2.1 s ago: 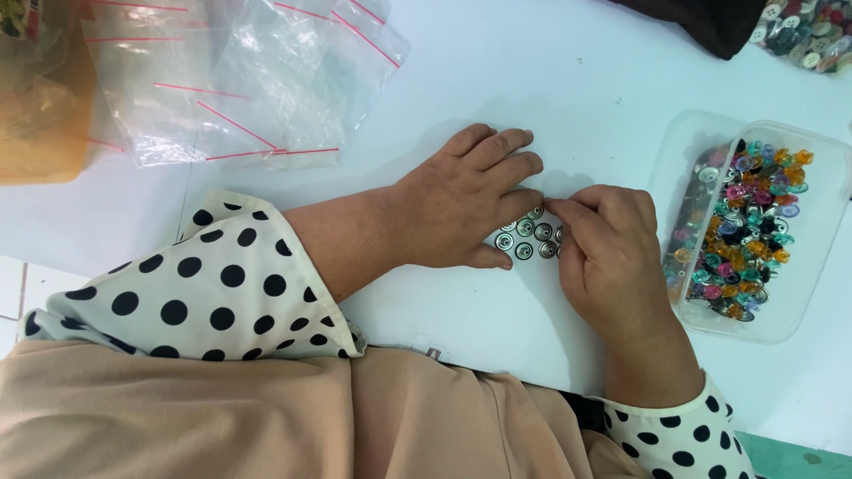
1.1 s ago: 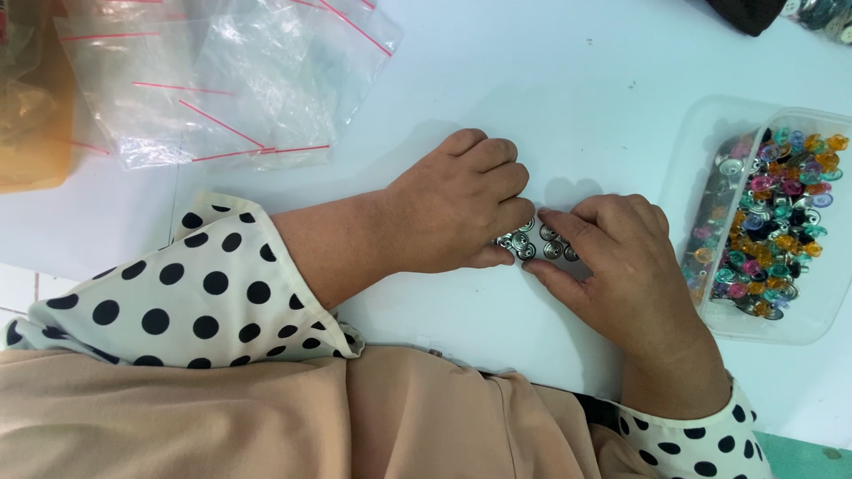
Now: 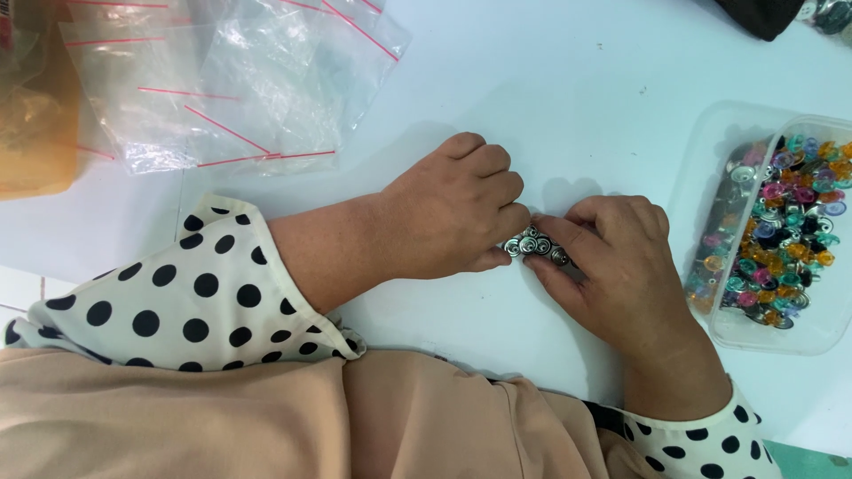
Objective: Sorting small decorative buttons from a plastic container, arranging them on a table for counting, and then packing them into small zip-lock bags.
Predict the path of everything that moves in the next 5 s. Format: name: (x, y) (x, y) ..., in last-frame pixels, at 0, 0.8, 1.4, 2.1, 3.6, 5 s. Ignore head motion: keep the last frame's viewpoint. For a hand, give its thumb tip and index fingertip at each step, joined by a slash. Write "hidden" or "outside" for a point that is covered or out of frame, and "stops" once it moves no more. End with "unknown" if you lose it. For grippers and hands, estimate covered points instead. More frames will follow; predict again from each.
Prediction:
silver metal button: hidden hidden hidden hidden (561, 258) (591, 252)
left hand: (510, 243)/(494, 219) (521, 268)/(521, 222) (512, 243)/(503, 226) (521, 226)/(514, 239) (483, 257)/(517, 203) (477, 238)/(517, 200)
right hand: (533, 253)/(538, 223) (547, 264)/(560, 220) (580, 268)/(578, 225) (581, 255)/(574, 220) (525, 258)/(545, 220) (606, 265)/(597, 220)

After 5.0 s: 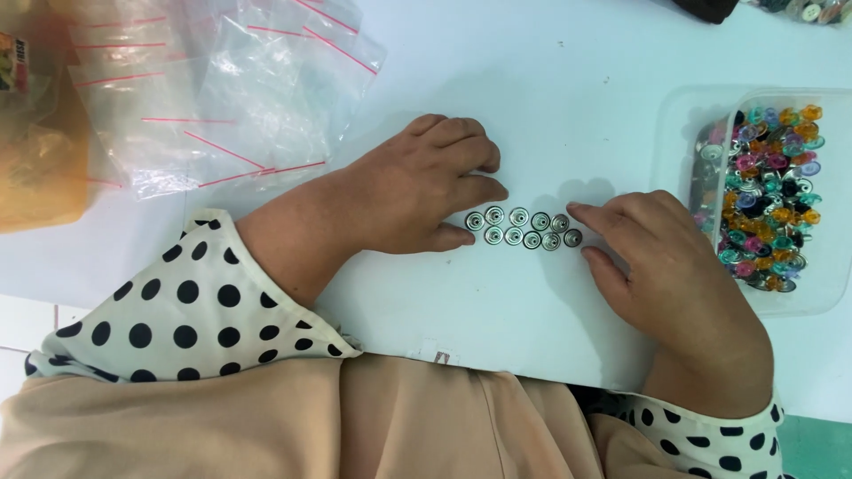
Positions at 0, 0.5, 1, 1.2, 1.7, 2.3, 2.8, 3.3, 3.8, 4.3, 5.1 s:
left hand: (464, 236)/(496, 195) (470, 233)/(472, 213) (472, 240)/(487, 208) (479, 242)/(503, 199) (479, 236)/(492, 209) (477, 242)/(495, 211) (479, 244)/(520, 210) (479, 245)/(514, 211) (478, 247)/(513, 214) (471, 250)/(505, 213) (474, 253)/(516, 210)
right hand: (588, 249)/(574, 207) (583, 242)/(565, 206) (572, 242)/(562, 205) (578, 243)/(562, 205) (578, 241)/(560, 207) (587, 237)/(551, 207) (572, 221)/(539, 205) (576, 227)/(547, 203) (569, 226)/(538, 210) (581, 213)/(549, 199) (599, 204)/(565, 189)

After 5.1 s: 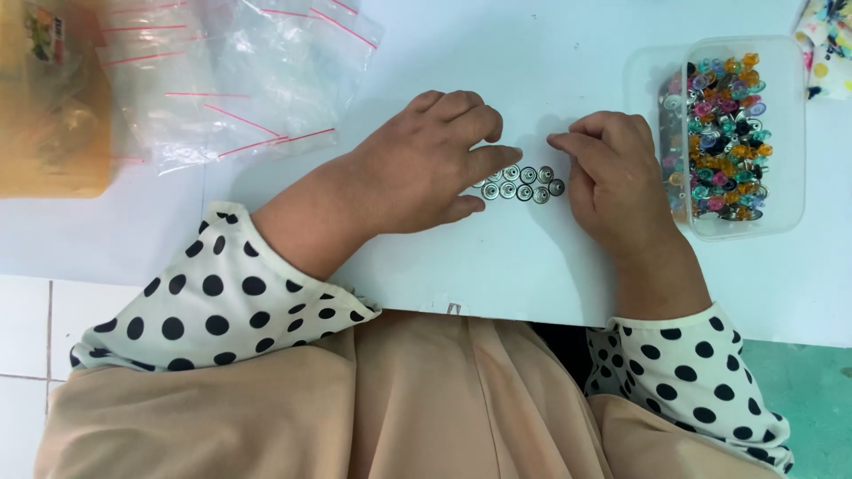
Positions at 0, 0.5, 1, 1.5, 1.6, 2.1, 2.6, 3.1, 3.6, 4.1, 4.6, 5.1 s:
small clear zip-lock bag: (272, 104) (272, 104) (272, 104) (263, 93) (264, 87) (345, 110) outside outside outside (458, 87) (451, 103) (504, 104)
left hand: (476, 204)/(511, 153) (409, 328)/(416, 296) (307, 321)/(316, 289) (293, 311)/(299, 287) (300, 307)/(301, 286) (291, 330)/(296, 279) unknown
right hand: (581, 147)/(551, 135) (472, 291)/(457, 282) (350, 252)/(341, 241) (234, 143)/(235, 121) (238, 141)/(243, 131) (356, 176)/(351, 159) outside outside (813, 8)/outside (577, 93)/(571, 84) (552, 188)/(535, 171) (550, 135)/(557, 106)

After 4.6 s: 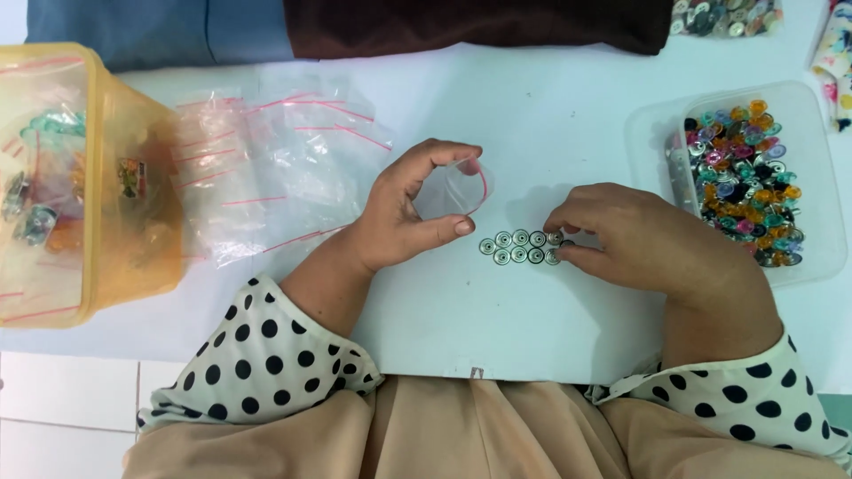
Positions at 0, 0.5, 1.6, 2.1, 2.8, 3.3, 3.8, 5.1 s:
small clear zip-lock bag: (454, 189) (508, 187) (509, 204) (502, 195) (515, 204) (508, 198) stops
silver metal button: (554, 238) (554, 238) (554, 238) (554, 238) (560, 207) hidden hidden hidden
silver metal button: (552, 257) (552, 257) (552, 257) (552, 257) (552, 257) (552, 257) (552, 257) (568, 213)
left hand: (473, 222)/(473, 154) (536, 213)/(541, 150) (524, 228)/(528, 169) (517, 218)/(518, 161) (526, 234)/(530, 175) (524, 229)/(521, 164) (524, 234)/(525, 172) (520, 229)/(521, 172)
right hand: (563, 253)/(546, 235) (544, 217)/(544, 195) (541, 213)/(545, 218) (566, 219)/(564, 213) (568, 215)/(570, 207) (571, 231)/(571, 205) (576, 248)/(566, 255) (569, 215)/(584, 217)

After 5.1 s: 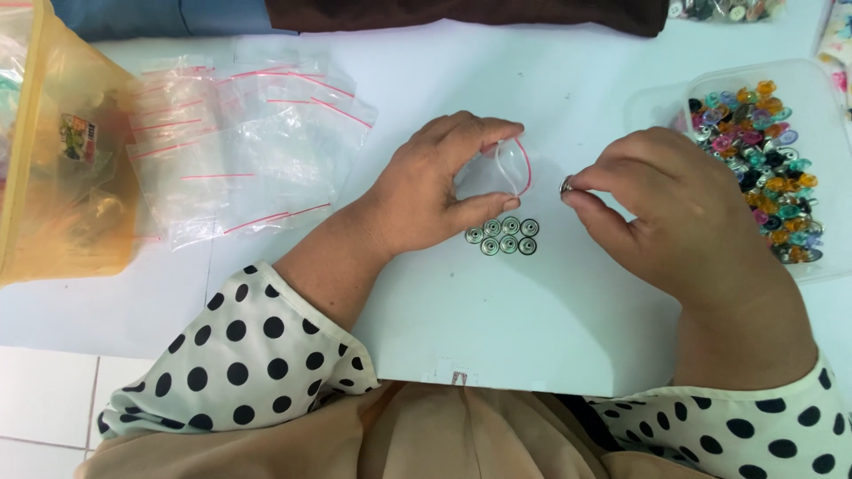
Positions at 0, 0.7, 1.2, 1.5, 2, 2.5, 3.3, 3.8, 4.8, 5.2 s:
small clear zip-lock bag: (498, 170) (492, 163) (500, 180) (502, 199) (491, 170) (506, 203) (448, 145) (473, 166) (488, 196) (537, 112)
silver metal button: (511, 225) (511, 225) (511, 225) (511, 225) (511, 225) (511, 225) (511, 225) (543, 187) hidden hidden
silver metal button: (530, 228) (527, 226) (548, 199) (535, 196) hidden hidden hidden hidden hidden hidden
silver metal button: (527, 246) (527, 246) (527, 246) (527, 246) (526, 248) (542, 193) hidden hidden hidden hidden
left hand: (513, 202)/(514, 133) (510, 195)/(509, 122) (513, 213)/(520, 144) (516, 231)/(533, 164) (507, 204)/(514, 133) (519, 241)/(537, 173) (436, 149)/(478, 98) (488, 192)/(507, 147) (477, 169)/(531, 166) (521, 190)/(531, 120)
right hand: (569, 184)/(585, 184) (542, 230)/(535, 224) (561, 202)/(560, 194) (553, 194)/(554, 172) (528, 250)/(526, 246) (550, 191)/(550, 181) (527, 223)/(507, 207) (549, 189)/(546, 182) (537, 225)/(541, 175) (553, 180)/(580, 153)

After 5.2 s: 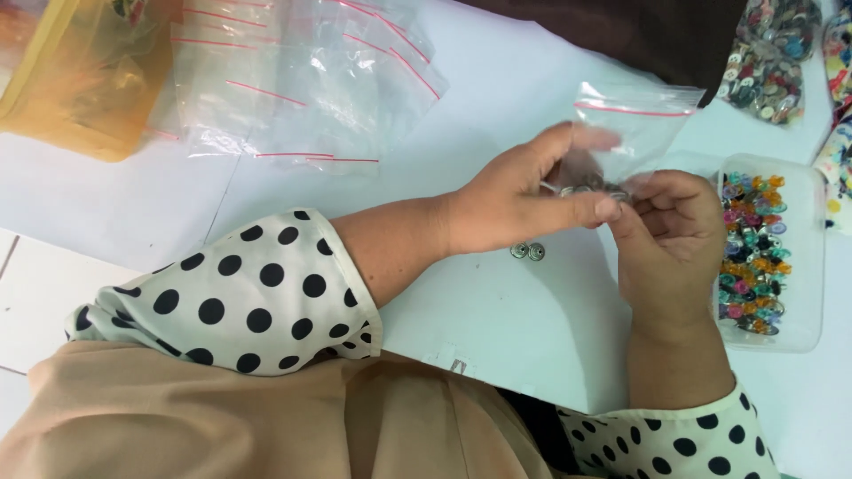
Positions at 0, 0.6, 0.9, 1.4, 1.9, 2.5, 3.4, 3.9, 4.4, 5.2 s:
small clear zip-lock bag: (626, 140) (621, 144) (603, 147) (592, 186) (573, 194) (564, 162) (551, 184) (554, 175) (551, 154) (568, 202)
silver metal button: (526, 232) (526, 232) (526, 232) (526, 232) (526, 232) (526, 232) (526, 232) (526, 232) (526, 232) (617, 214)
silver metal button: (537, 251) (537, 251) (537, 251) (537, 251) (537, 251) (537, 251) (537, 251) (554, 236) hidden hidden
left hand: (605, 206)/(618, 145) (588, 170)/(603, 175) (589, 197)/(602, 171) (584, 214)/(622, 151) (592, 159)/(635, 149) (556, 205)/(608, 137) (551, 243)/(592, 169) (559, 230)/(590, 151) (567, 208)/(587, 129) (572, 255)/(602, 182)
right hand: (609, 205)/(642, 189) (621, 203)/(647, 184) (621, 203)/(644, 184) (608, 216)/(608, 209) (601, 213)/(591, 214) (601, 225)/(619, 207) (592, 217)/(606, 201) (562, 240)/(566, 229) (603, 211)/(605, 197) (634, 215)/(634, 213)

